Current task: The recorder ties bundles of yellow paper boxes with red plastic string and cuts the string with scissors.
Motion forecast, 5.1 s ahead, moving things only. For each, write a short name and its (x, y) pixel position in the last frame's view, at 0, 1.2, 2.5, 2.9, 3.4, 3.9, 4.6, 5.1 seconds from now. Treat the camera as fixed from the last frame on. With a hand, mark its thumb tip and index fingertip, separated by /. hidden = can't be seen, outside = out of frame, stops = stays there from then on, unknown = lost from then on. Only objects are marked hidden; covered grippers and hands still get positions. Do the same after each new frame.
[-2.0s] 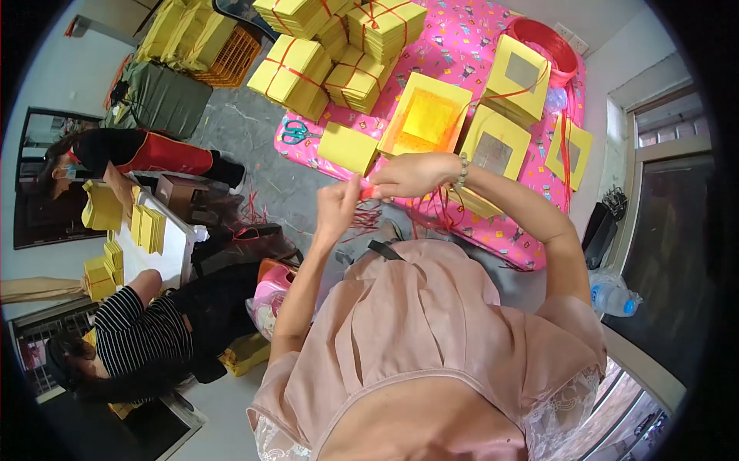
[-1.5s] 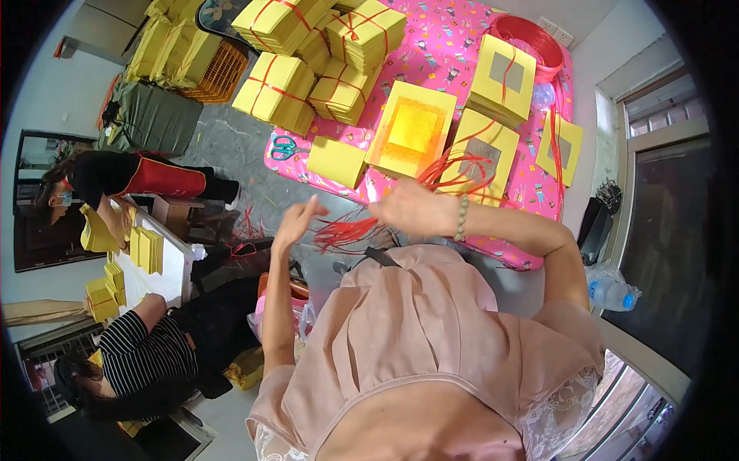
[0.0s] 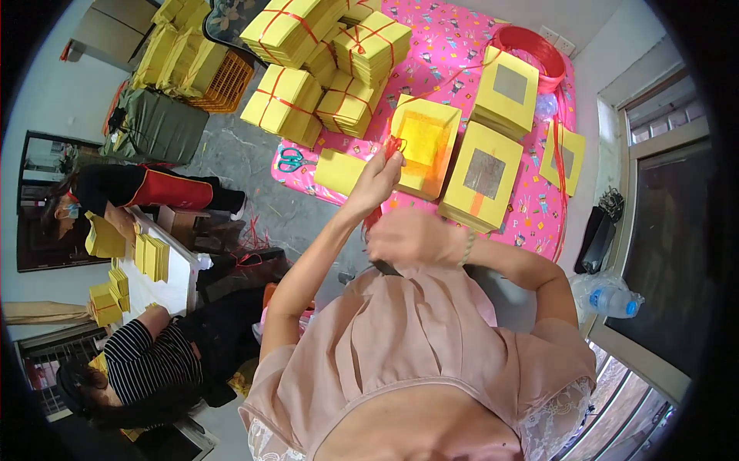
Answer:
bunch of red plastic strings: (374, 212) (371, 173) (376, 220) (358, 233) (418, 217) (414, 226) (395, 191) (392, 196)
left hand: (399, 155)/(403, 165) (328, 117)/(344, 132) (360, 206)/(351, 225) (276, 242)/(274, 258) (409, 199)/(418, 228) (454, 201)/(449, 213) (425, 124)/(422, 138) (422, 123)/(418, 116)
right hand: (385, 252)/(378, 248) (367, 176)/(354, 153) (383, 228)/(393, 226) (424, 226)/(429, 218) (389, 251)/(384, 244) (384, 271)/(380, 266) (411, 227)/(405, 218) (425, 122)/(420, 112)

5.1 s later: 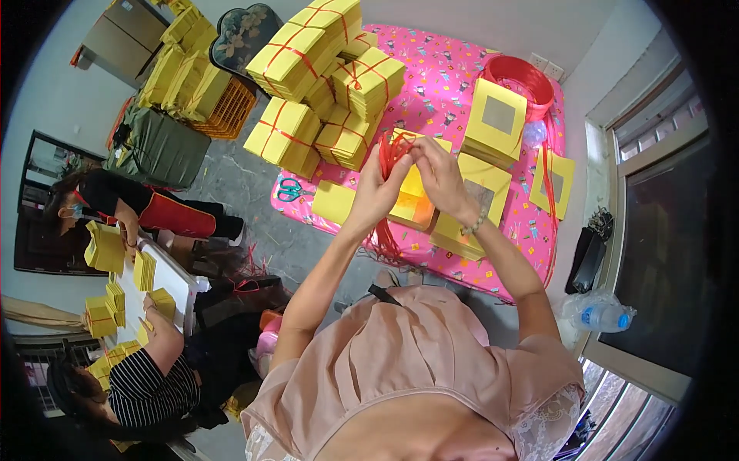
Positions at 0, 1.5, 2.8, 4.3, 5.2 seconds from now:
bunch of red plastic strings: (385, 225) (377, 236) (405, 242) (393, 201) (369, 218)
left hand: (412, 157)/(408, 149) (349, 206)/(356, 197) (361, 253)/(356, 257) (400, 170)/(411, 174) (221, 176)/(226, 192)
right hand: (415, 156)/(411, 146) (385, 239)/(397, 239) (438, 242)/(446, 233) (418, 142)/(412, 141) (448, 234)/(451, 237)

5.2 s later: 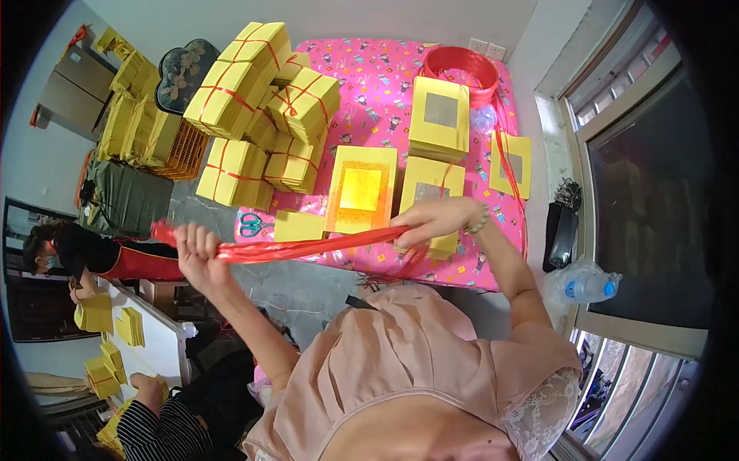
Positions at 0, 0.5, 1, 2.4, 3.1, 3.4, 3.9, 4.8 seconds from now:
bunch of red plastic strings: (318, 247) (341, 241) (424, 239) (371, 168) (326, 239) (342, 239) (349, 270) (350, 209)
left hand: (176, 230)/(183, 245) (243, 296)/(250, 296) (353, 196)/(357, 173) (257, 274)/(264, 292) (334, 248)/(346, 237) (313, 280)/(316, 288) (371, 241)/(381, 248) (354, 176)/(362, 162)
right hand: (400, 247)/(406, 248) (378, 225)/(388, 219) (361, 201)/(376, 194) (507, 54)/(525, 75) (330, 239)/(344, 222) (386, 209)/(393, 199) (372, 229)/(371, 220) (344, 153)/(342, 148)

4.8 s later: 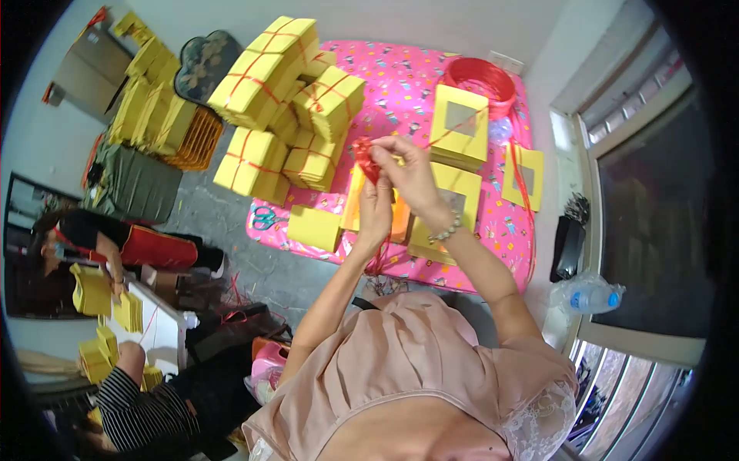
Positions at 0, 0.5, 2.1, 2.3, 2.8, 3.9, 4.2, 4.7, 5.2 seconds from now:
bunch of red plastic strings: (375, 207) (318, 236) (430, 269) (445, 256) (416, 229) (372, 256) (376, 253) (383, 227) (387, 237)
left hand: (382, 175)/(390, 163) (196, 188)/(206, 202) (420, 252)/(419, 267) (428, 261)/(416, 282) (306, 256)/(301, 276) (338, 289)/(340, 304) (356, 284)/(362, 250) (392, 231)/(395, 247) (388, 178)/(400, 186)
right hand: (376, 152)/(373, 147) (357, 252)/(350, 262) (416, 263)/(418, 264) (465, 256)/(471, 260) (513, 221)/(517, 229) (418, 238)/(427, 229) (408, 241)/(413, 230) (409, 234)/(413, 218) (394, 176)/(386, 172)

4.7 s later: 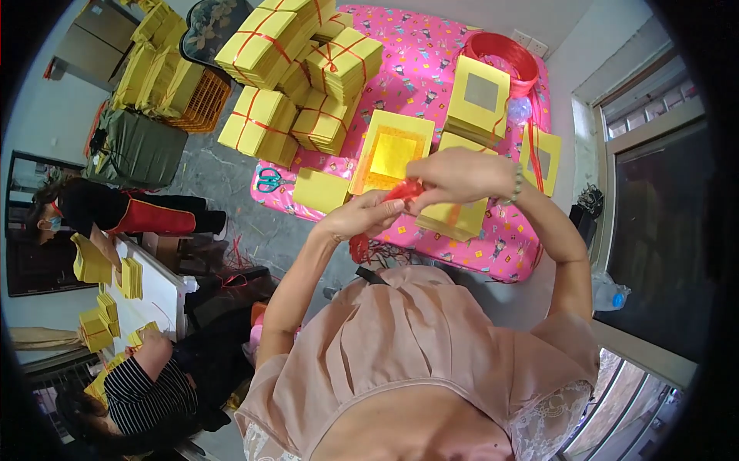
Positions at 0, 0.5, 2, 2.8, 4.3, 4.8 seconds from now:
bunch of red plastic strings: (395, 196) (398, 207) (394, 183) (408, 207) (428, 198) (402, 191)
left hand: (404, 201)/(406, 218) (403, 145)/(415, 154) (288, 105)/(311, 130) (344, 182)/(330, 157) (356, 191)/(360, 176) (346, 214)/(346, 235)
right hand: (422, 205)/(427, 189) (409, 143)/(401, 138) (426, 217)/(418, 212) (423, 214)/(432, 206) (452, 199)/(468, 182) (460, 189)/(472, 176)

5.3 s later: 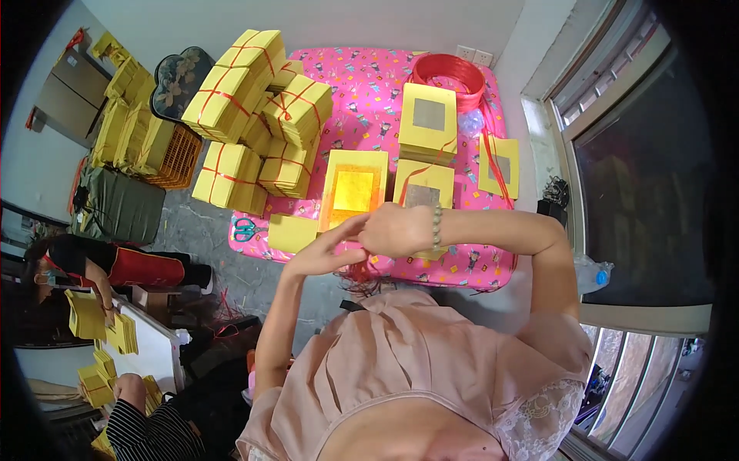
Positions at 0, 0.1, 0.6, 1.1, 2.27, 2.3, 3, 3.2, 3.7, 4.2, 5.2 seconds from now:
bunch of red plastic strings: (359, 263) (357, 271) (346, 247) (359, 236) (379, 230) (377, 234) (416, 241) (410, 225) (405, 237) (398, 232) (395, 235)
left hand: (365, 255)/(369, 219) (375, 258)/(381, 228) (356, 202)/(366, 213) (339, 177)/(354, 174) (204, 290)/(207, 299) (208, 295)/(211, 303) (400, 238)/(391, 266) (349, 251)/(339, 273) (361, 245)/(362, 223) (352, 261)/(350, 275) (391, 241)/(393, 258)
right hand: (386, 247)/(389, 238) (378, 251)/(384, 246) (398, 171)/(400, 173) (364, 194)/(363, 184) (466, 208)/(470, 213) (464, 209)/(468, 213) (428, 246)/(429, 243) (467, 214)/(474, 218) (435, 233)/(440, 222) (447, 225)/(449, 219) (419, 238)/(427, 225)

